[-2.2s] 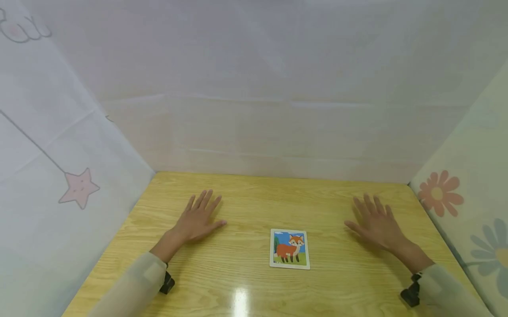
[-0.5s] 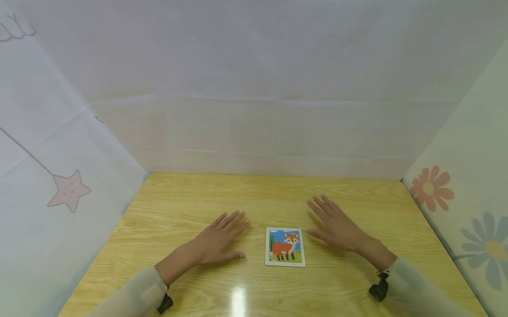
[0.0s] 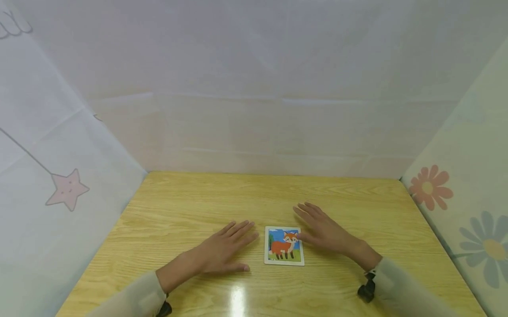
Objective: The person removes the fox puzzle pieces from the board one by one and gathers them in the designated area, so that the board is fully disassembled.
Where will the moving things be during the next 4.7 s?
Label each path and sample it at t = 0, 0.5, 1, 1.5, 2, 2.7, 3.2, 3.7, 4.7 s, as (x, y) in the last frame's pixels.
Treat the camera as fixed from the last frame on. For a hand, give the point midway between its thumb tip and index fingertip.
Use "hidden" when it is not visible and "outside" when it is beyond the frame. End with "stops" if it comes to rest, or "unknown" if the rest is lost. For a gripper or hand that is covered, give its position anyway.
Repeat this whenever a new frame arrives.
left hand: (244, 251) (249, 261) unknown
right hand: (286, 222) (276, 229) (270, 230) (268, 230) (264, 232) stops

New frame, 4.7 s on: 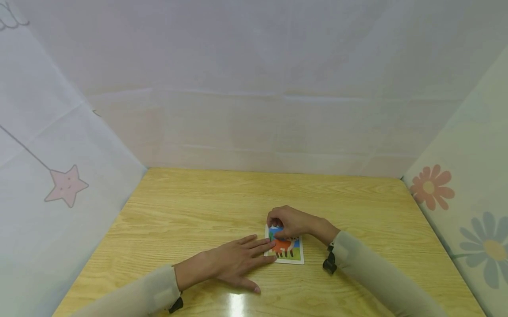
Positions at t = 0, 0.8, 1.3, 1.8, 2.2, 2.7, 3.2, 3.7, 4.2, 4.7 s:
puzzle piece with cloud and treetop: (274, 232) (274, 231) (273, 231) (272, 232) (272, 232) (275, 230) (282, 228) (294, 225) (307, 225) (319, 226)
right hand: (261, 232) (261, 231) (261, 231) (261, 231) (262, 231) (264, 230) (271, 227) (283, 224) (297, 224) (308, 225)

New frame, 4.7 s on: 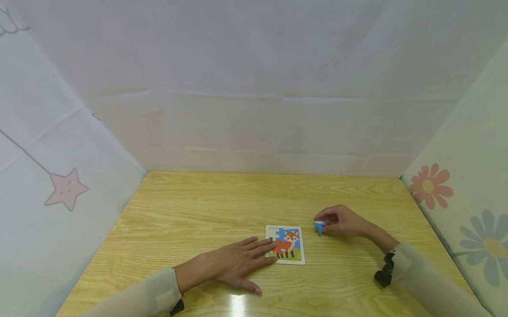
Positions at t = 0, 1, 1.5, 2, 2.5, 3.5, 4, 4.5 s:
right hand: (309, 226) (313, 226) (313, 226) (312, 224) (294, 223) (273, 230) stops

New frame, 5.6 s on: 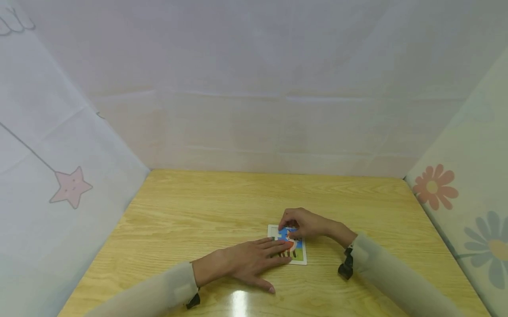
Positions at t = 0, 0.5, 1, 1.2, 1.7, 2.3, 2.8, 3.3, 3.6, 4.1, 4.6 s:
puzzle piece with blue sky and fox ear: (286, 232) (285, 232) (286, 232) (286, 232) (291, 228) (307, 226) (322, 224) (334, 226) (338, 227) (343, 229) (343, 229)
right hand: (273, 234) (274, 233) (274, 233) (275, 233) (280, 228) (296, 226) (311, 223) (323, 225) (328, 227) (332, 229) (332, 229)

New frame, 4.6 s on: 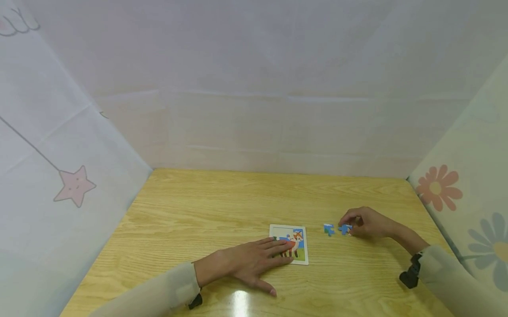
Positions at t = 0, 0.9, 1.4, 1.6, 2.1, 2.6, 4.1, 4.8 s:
right hand: (334, 229) (335, 229) (323, 224) (314, 224) (297, 226) (289, 232) (288, 236) (285, 233)

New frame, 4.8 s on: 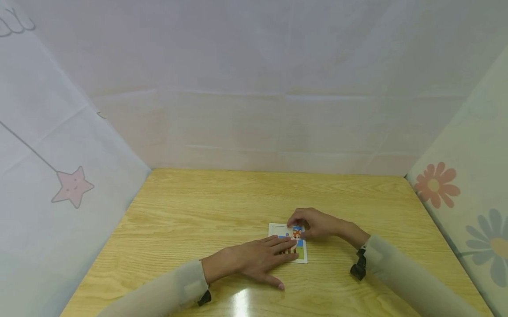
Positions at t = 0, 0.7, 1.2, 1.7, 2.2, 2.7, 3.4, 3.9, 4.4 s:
puzzle piece with orange fox face: (298, 232) (298, 231) (298, 231) (300, 229) (309, 226) (323, 225) (344, 222) (354, 224) (360, 227)
right hand: (284, 232) (285, 232) (285, 231) (287, 227) (297, 224) (311, 223) (331, 220) (341, 222) (347, 226)

